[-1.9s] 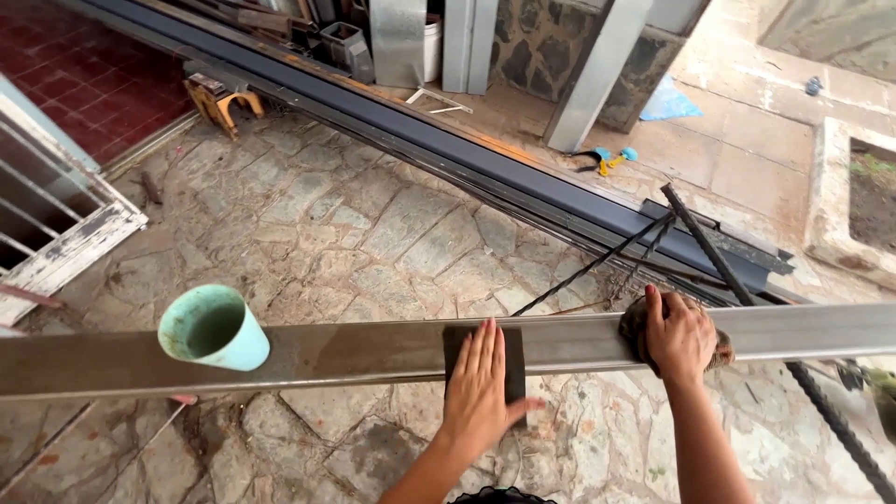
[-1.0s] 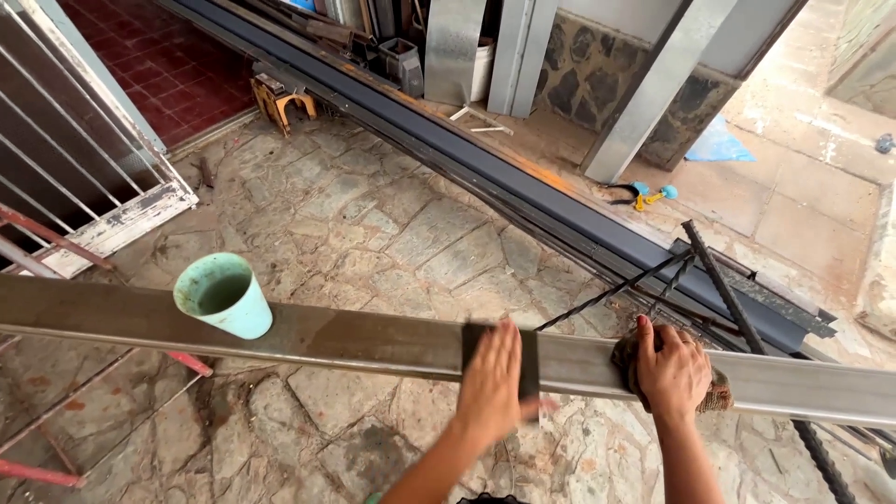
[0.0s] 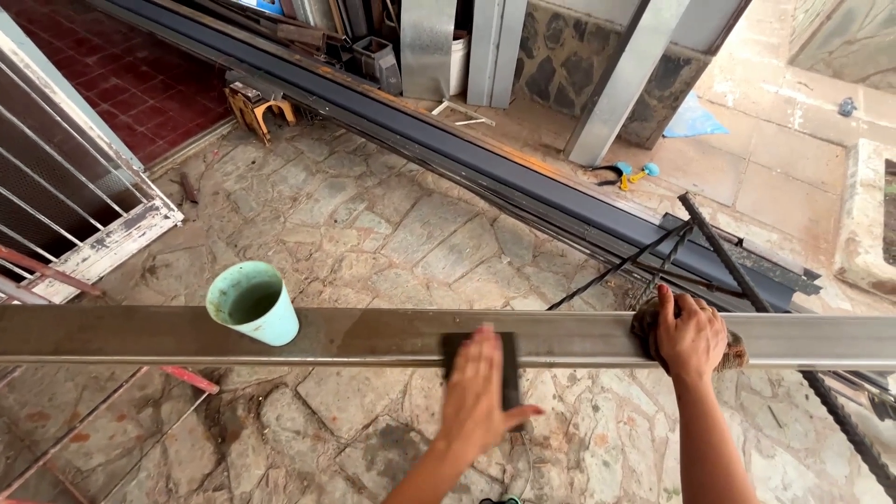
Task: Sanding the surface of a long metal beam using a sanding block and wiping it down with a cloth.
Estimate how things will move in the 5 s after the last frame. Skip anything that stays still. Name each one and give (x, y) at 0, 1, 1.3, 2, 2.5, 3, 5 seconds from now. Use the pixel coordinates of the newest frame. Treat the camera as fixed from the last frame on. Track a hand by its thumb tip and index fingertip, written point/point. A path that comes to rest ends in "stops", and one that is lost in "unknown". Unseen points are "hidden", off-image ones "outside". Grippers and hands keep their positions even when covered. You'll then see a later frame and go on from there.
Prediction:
dark square sanding pad: (480, 372) (421, 362) (510, 365) (444, 354) (412, 350) (418, 335) hidden
dirty brown cloth: (682, 335) (681, 336) (681, 335) (683, 335) (683, 334) (688, 341) (711, 352)
left hand: (546, 409)/(494, 334) (481, 375)/(426, 321) (572, 406)/(526, 329) (501, 359)/(451, 304) (474, 353)/(419, 307) (479, 345)/(423, 297) (512, 322)/(485, 278)
right hand: (664, 286)/(670, 313) (662, 286)/(668, 311) (660, 289)/(670, 306) (662, 287)/(670, 308) (663, 287)/(670, 311) (666, 289)/(675, 312) (668, 303)/(687, 323)

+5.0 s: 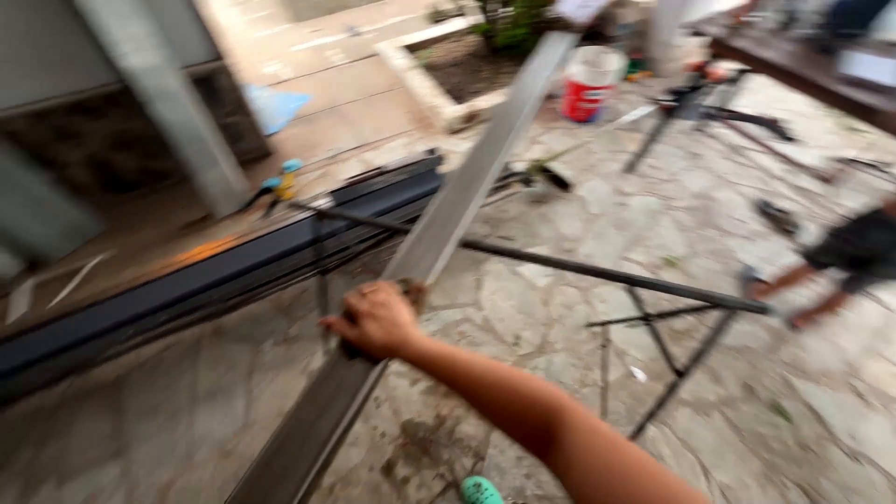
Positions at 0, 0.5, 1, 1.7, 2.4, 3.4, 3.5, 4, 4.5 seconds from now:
dark square sanding pad: hidden outside outside outside outside outside outside (239, 503) outside
dirty brown cloth: (384, 316) (365, 330) (363, 327) (369, 331) (367, 327) (368, 330) stops
left hand: (238, 481)/(162, 486) outside outside (354, 446)/(234, 480) outside outside outside (311, 449)/(226, 450) (288, 503)/outside
right hand: (321, 323)/(353, 314) (314, 329)/(337, 318) stops

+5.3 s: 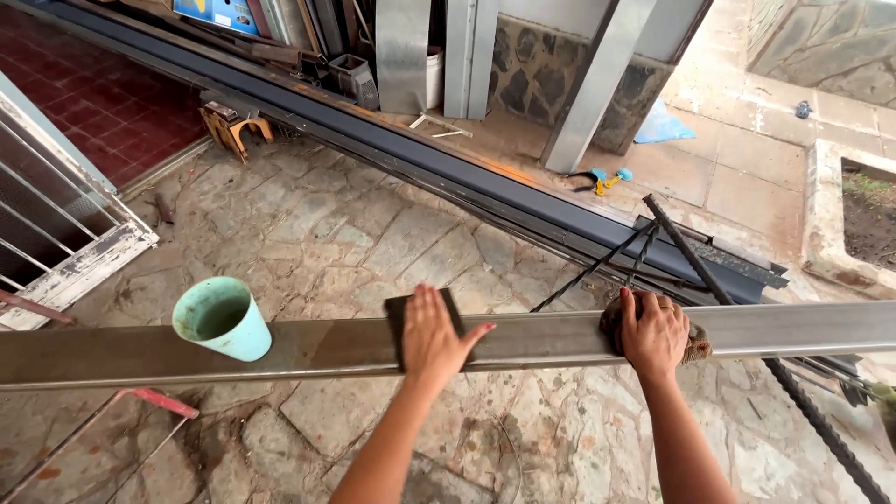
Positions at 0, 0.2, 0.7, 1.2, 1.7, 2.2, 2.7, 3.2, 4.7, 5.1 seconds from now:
dark square sanding pad: (427, 329) (503, 377) (503, 367) (502, 361) (438, 358) (406, 352) (393, 335) (429, 325) (453, 358) (462, 350)
left hand: (495, 328)/(439, 289) (562, 391)/(508, 325) (568, 379)/(513, 322) (568, 369)/(514, 318) (499, 356)/(447, 312) (477, 349)/(412, 300) (464, 331)/(401, 290) (493, 322)/(434, 285) (486, 364)/(450, 308) (514, 362)/(467, 311)

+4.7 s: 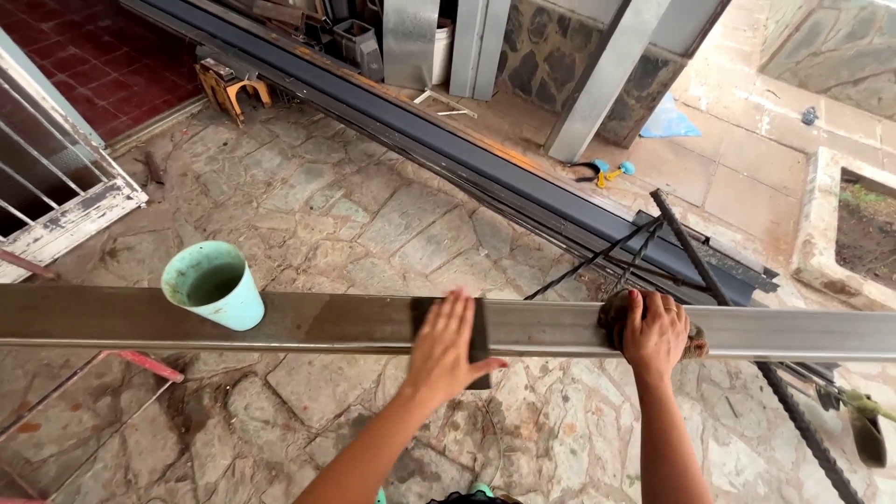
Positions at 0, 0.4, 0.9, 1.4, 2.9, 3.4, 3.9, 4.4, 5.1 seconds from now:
dark square sanding pad: (451, 340) (460, 333) (456, 349) (453, 340) (461, 324) (443, 320) (462, 322) (475, 318) hidden
dirty brown cloth: (647, 325) (648, 327) (646, 328) (646, 327) (651, 329) (651, 332) (647, 329) (648, 329) (712, 319)
left hand: (484, 349)/(451, 290) (513, 349)/(468, 294) (509, 364)/(465, 302) (498, 366)/(478, 303) (540, 344)/(475, 288) (519, 328)/(452, 285) (532, 329)/(465, 287) (541, 325)/(478, 281) unknown
right hand: (633, 290)/(639, 299) (631, 291)/(640, 302) (632, 291)/(640, 301) (633, 291)/(641, 302) (631, 295)/(640, 301) (627, 299)/(639, 302) (623, 302)/(637, 301) (622, 301)/(637, 301) (731, 302)/(745, 300)

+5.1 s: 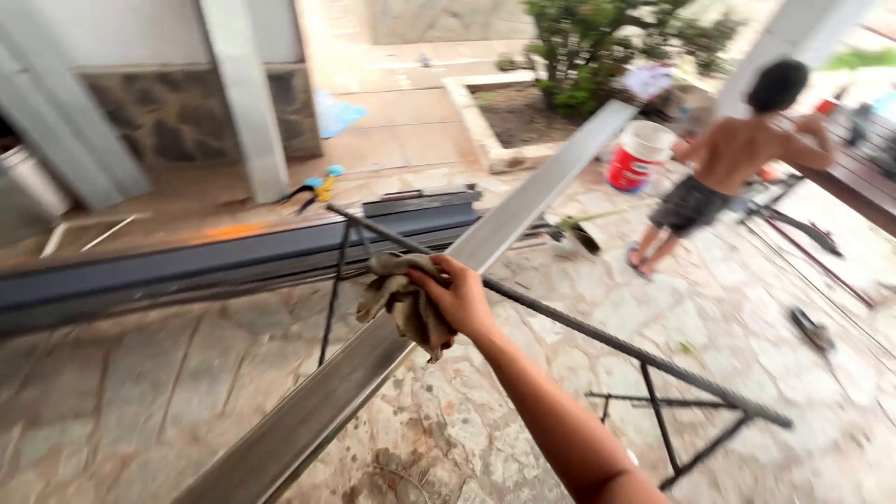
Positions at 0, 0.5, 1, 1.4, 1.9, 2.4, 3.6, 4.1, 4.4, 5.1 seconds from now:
dark square sanding pad: hidden hidden outside outside (378, 391) outside (268, 472) (261, 461) (342, 382) (377, 383)
dirty brown cloth: (406, 301) (362, 341) outside (426, 306) (429, 306) (422, 298) (426, 300) (427, 297) (425, 298) (422, 302)
right hand: (404, 280)/(416, 266) (356, 344)/(359, 324) outside (412, 299)/(407, 280) (422, 295)/(424, 274) stops

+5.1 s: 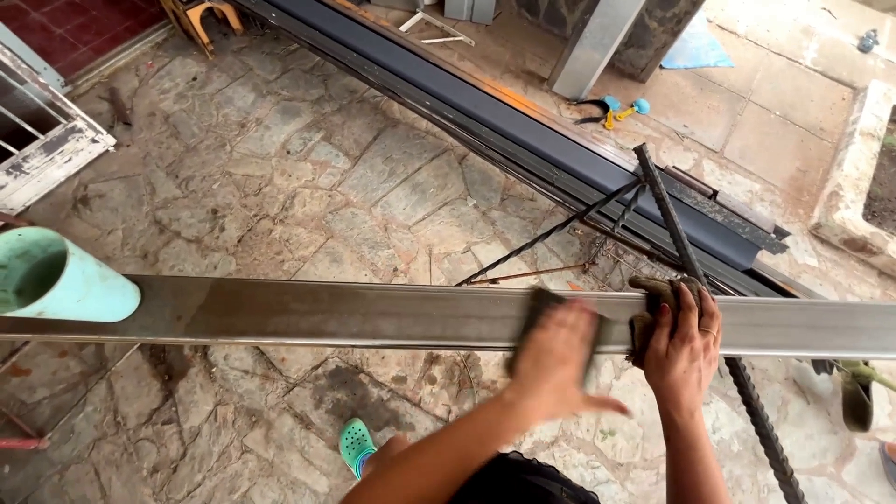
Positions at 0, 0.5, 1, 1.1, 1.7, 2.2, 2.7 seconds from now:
dark square sanding pad: (554, 340) (555, 357) (483, 371) (410, 364) (432, 341) (462, 352) (392, 356)
left hand: (619, 405)/(574, 299) (622, 435)/(576, 317) (560, 436)/(503, 330) (507, 409)/(436, 319) (528, 381)/(456, 296) (533, 381)/(459, 297) (470, 365)/(381, 297)

